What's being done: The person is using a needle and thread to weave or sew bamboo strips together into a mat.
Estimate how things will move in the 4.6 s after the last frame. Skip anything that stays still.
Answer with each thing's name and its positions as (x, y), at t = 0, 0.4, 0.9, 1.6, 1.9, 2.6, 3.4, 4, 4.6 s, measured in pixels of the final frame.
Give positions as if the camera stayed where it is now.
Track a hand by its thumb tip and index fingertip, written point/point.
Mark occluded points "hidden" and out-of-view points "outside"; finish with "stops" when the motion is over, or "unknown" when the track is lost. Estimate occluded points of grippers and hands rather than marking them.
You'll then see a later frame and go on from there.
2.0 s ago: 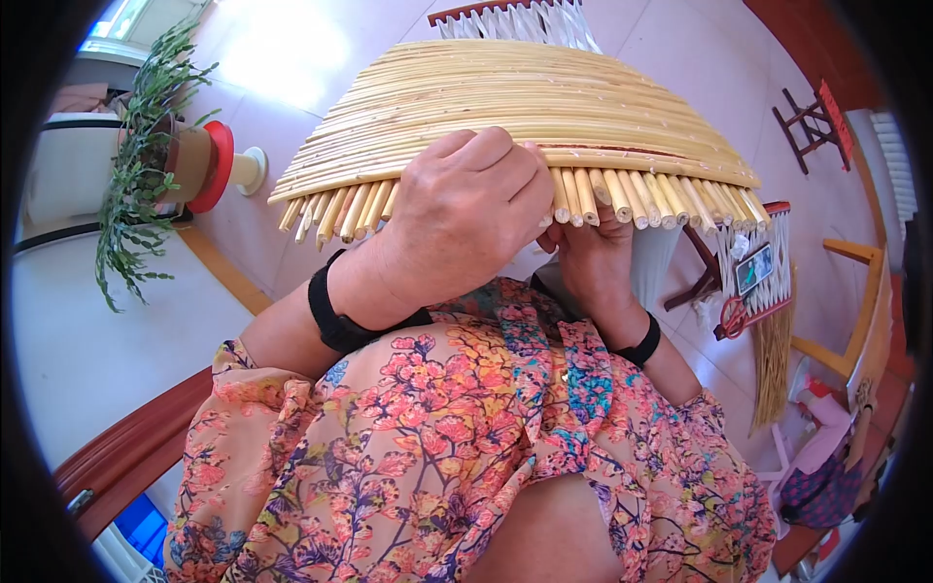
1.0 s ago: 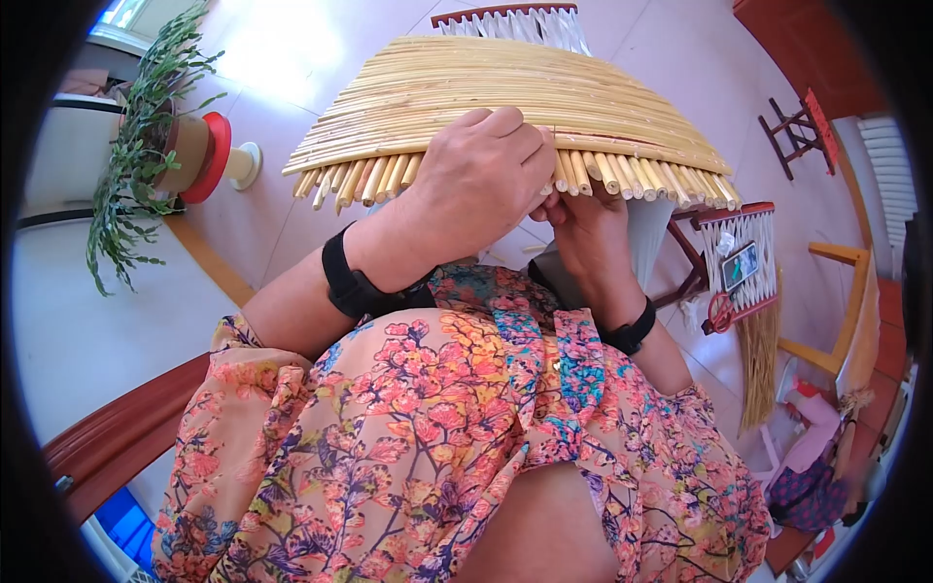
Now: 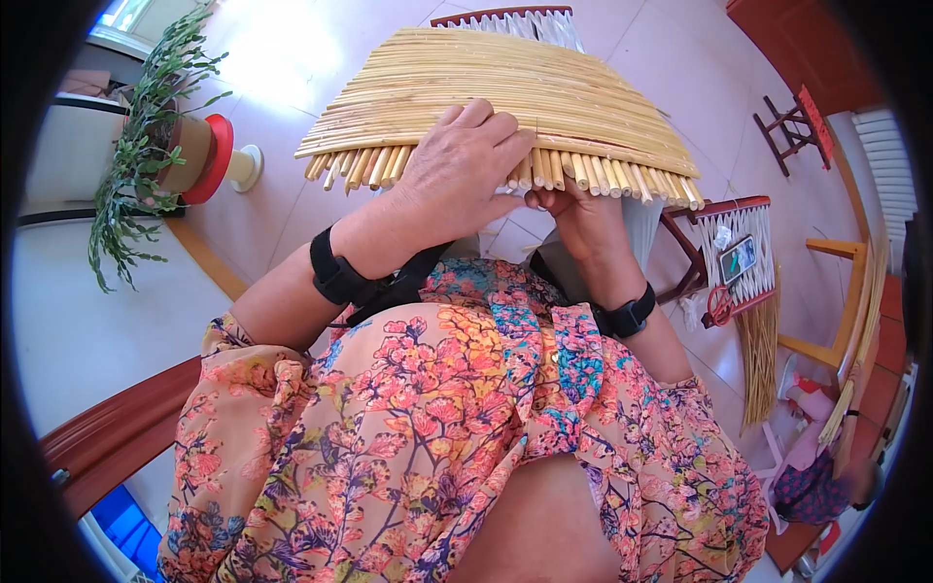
bamboo stick mat: (499, 93) (493, 89) (473, 98) (483, 90) (480, 94) (482, 84) (484, 89) (483, 98) (480, 103)
sewing needle with thread: (536, 127) (511, 124) (511, 124) hidden hidden hidden hidden hidden hidden
left hand: (517, 186)/(534, 136) (491, 156)/(522, 121) (475, 170)/(504, 137) (510, 155)/(495, 149) (501, 143)/(483, 142) (507, 135)/(485, 130) (478, 116)/(475, 114) (496, 156)/(486, 150) (494, 155)/(480, 151)
right hand: (565, 154)/(550, 142) (595, 182)/(598, 142) (679, 186)/(681, 172) (539, 171)/(542, 132) (530, 165)/(537, 127) (529, 154)/(533, 127) (526, 160)/(534, 131) (522, 167)/(533, 131) (519, 170)/(530, 133)

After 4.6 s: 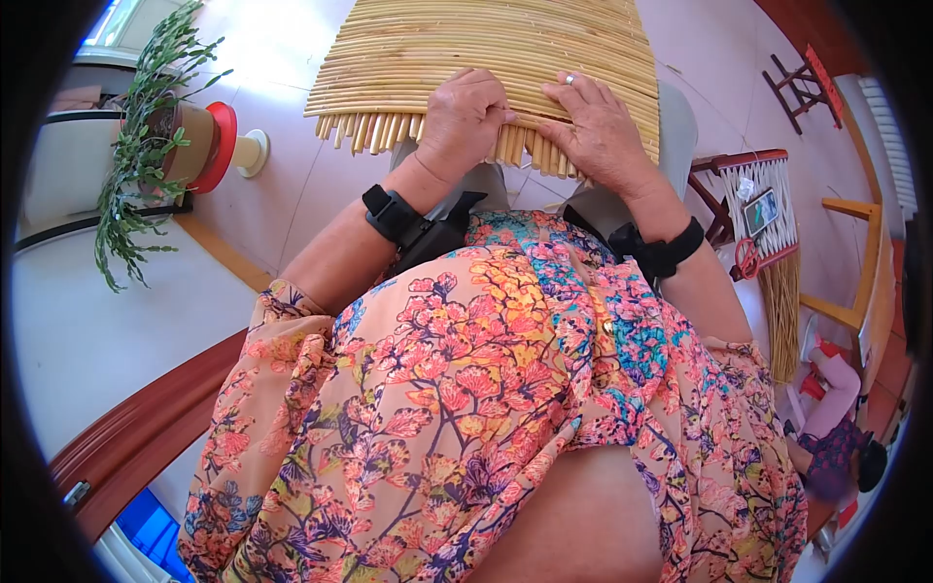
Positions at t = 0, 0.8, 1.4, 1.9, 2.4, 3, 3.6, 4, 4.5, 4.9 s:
bamboo stick mat: (493, 52) (496, 56) (494, 60) (489, 70) (486, 62) (489, 72) (487, 72) (485, 70) (475, 65) (471, 67)
left hand: (513, 107)/(497, 104) (497, 122)/(498, 102) (510, 115)/(501, 113) (517, 123)/(509, 121) (513, 121)/(503, 118) (447, 61)/(447, 51) (511, 133)/(505, 130) (504, 125)/(496, 122) (512, 170)/(495, 62) (514, 170)/(499, 59)
right hand: (542, 123)/(550, 84) (547, 129)/(553, 87) (543, 128)/(549, 87) (549, 134)/(551, 91) (547, 134)/(550, 92) (546, 137)/(549, 95) (542, 138)/(544, 95) (541, 138)/(546, 94) (537, 141)/(533, 104) (514, 140)/(513, 130)

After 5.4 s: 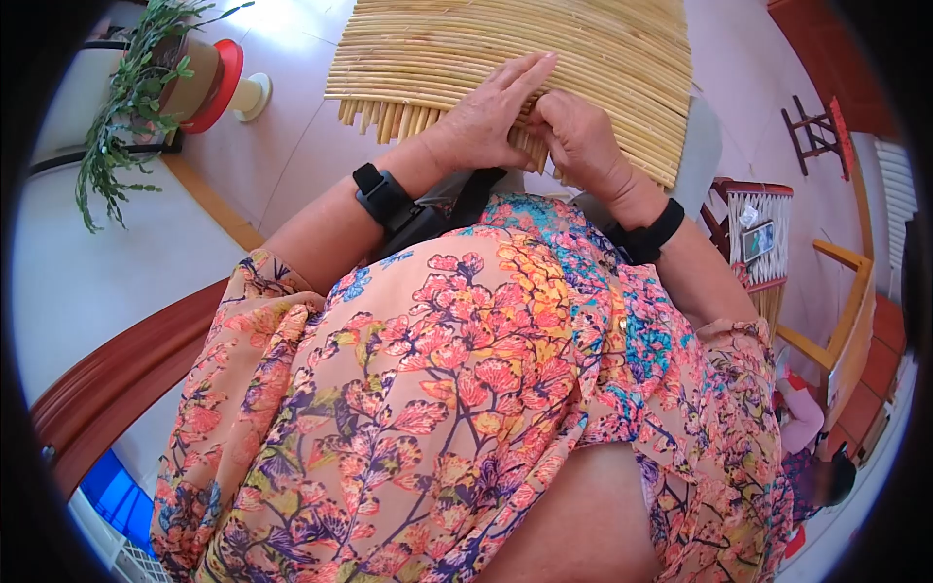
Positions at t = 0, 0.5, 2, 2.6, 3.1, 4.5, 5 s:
left hand: (530, 155)/(555, 51) (533, 152)/(560, 52) (529, 151)/(554, 48) (531, 140)/(560, 66) (537, 123)/(531, 104) (545, 111)/(523, 104) (544, 120)/(526, 109)
right hand: (535, 122)/(541, 115) (534, 131)/(543, 124) (536, 133)/(538, 119) (547, 129)/(548, 112) (597, 131)/(605, 86) (567, 134)/(589, 81) unknown

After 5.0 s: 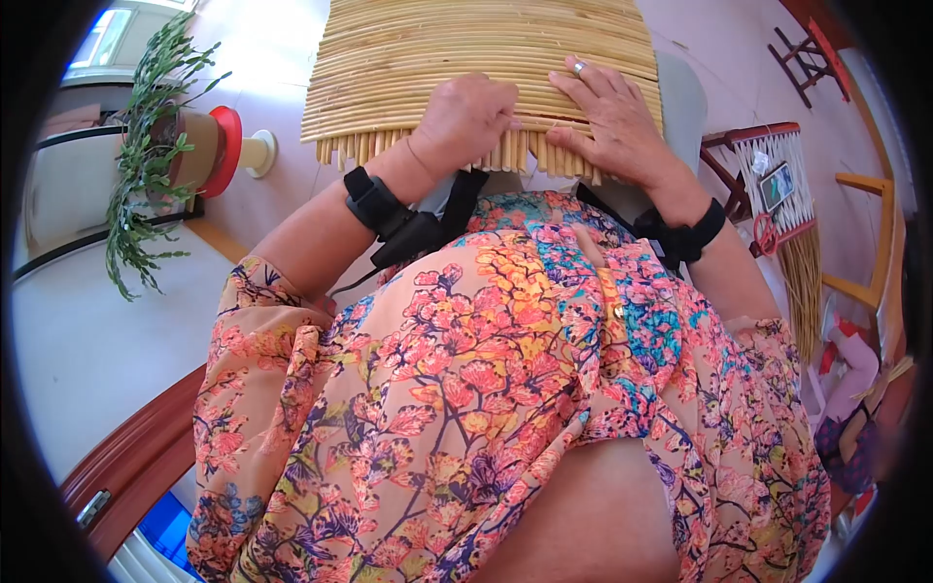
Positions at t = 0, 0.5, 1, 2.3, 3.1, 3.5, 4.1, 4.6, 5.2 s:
bamboo stick mat: (484, 58) (480, 58) (481, 58) (511, 31) (501, 12) (525, 12) (561, 11) (572, 12) (557, 19)
sewing needle with thread: hidden hidden hidden (567, 79) hidden hidden hidden hidden (594, 61)
left hand: (522, 118)/(502, 113) (523, 115)/(501, 110) (510, 150)/(500, 77) (539, 136)/(574, 116) (584, 72)/(550, 55) (588, 68)/(552, 55) (620, 55)/(597, 48) (621, 51)/(597, 49) (590, 101)/(575, 53)

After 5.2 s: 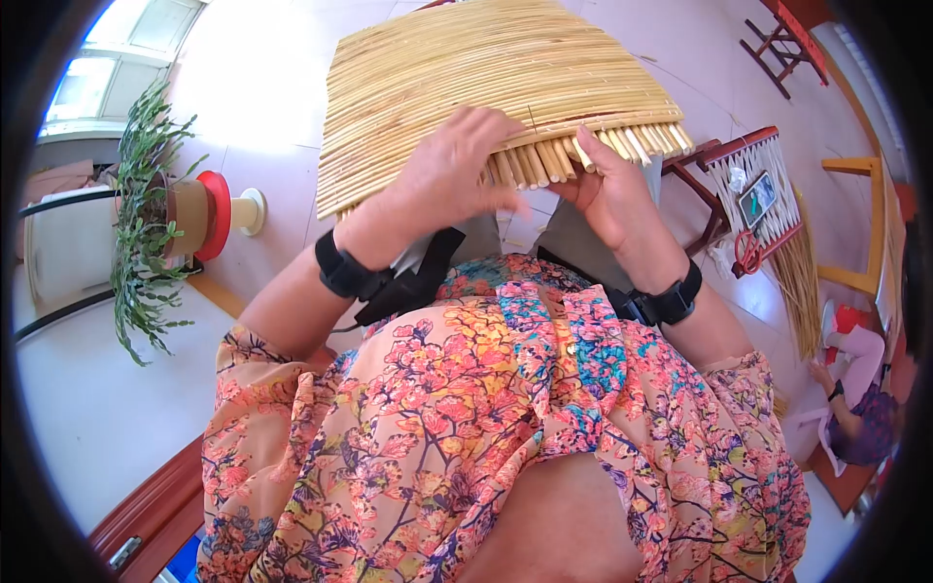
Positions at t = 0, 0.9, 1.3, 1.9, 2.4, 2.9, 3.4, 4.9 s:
bamboo stick mat: (488, 85) (426, 108) (427, 109) (433, 113) (429, 117) (424, 118) (425, 118) (429, 125)
sewing needle with thread: (531, 118) (484, 144) (487, 140) (462, 113) (429, 78) (413, 82) hidden hidden
left hand: (526, 163)/(508, 117) (488, 190)/(481, 148) (515, 192)/(488, 154) (502, 207)/(498, 160) (484, 188)/(502, 156) (485, 188)/(509, 154) (483, 189)/(508, 154) (450, 197)/(463, 174)
right hand: (583, 122)/(565, 114) (494, 144)/(494, 137) (496, 137)/(498, 130) (495, 57)/(492, 72) (452, 94)/(464, 104) (434, 97)/(449, 102) (442, 75)/(452, 76) (543, 107)/(539, 112)

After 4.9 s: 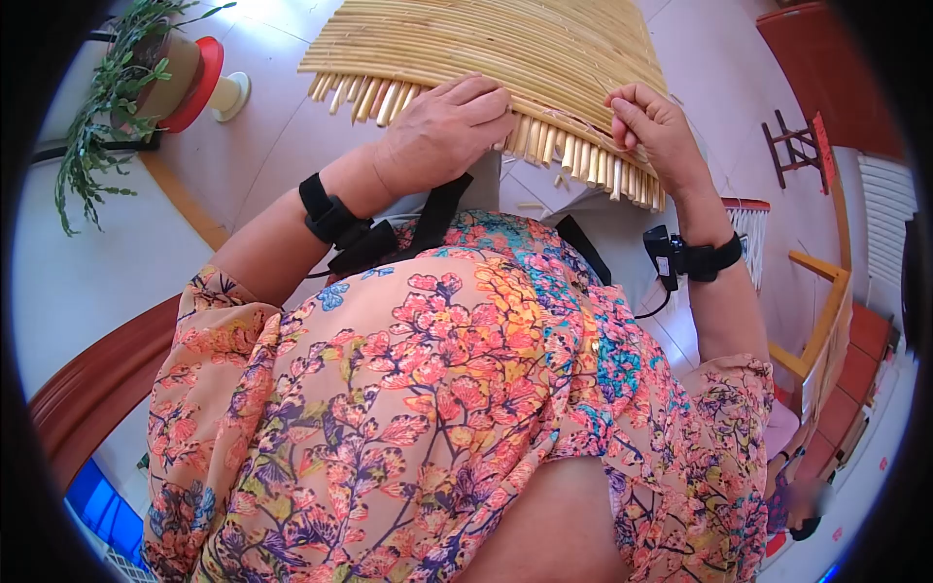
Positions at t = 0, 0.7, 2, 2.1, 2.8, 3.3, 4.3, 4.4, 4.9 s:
bamboo stick mat: (503, 58) (486, 54) (491, 61) (493, 60) (498, 59) (494, 59) (594, 16) (605, 5) outside
sewing needle with thread: hidden (598, 81) hidden hidden hidden hidden outside outside hidden
left hand: (487, 137)/(514, 120) (479, 122)/(505, 103) (503, 137)/(521, 118) (505, 134)/(523, 116) (507, 130)/(527, 113) (505, 137)/(525, 119) (521, 2)/outside outside outside
right hand: (613, 97)/(605, 99) (613, 80)/(601, 80) (590, 111)/(589, 102) (590, 109)/(589, 100) (590, 93)/(588, 90) (585, 94)/(567, 80) (679, 10)/outside (724, 2)/outside (816, 85)/(799, 36)

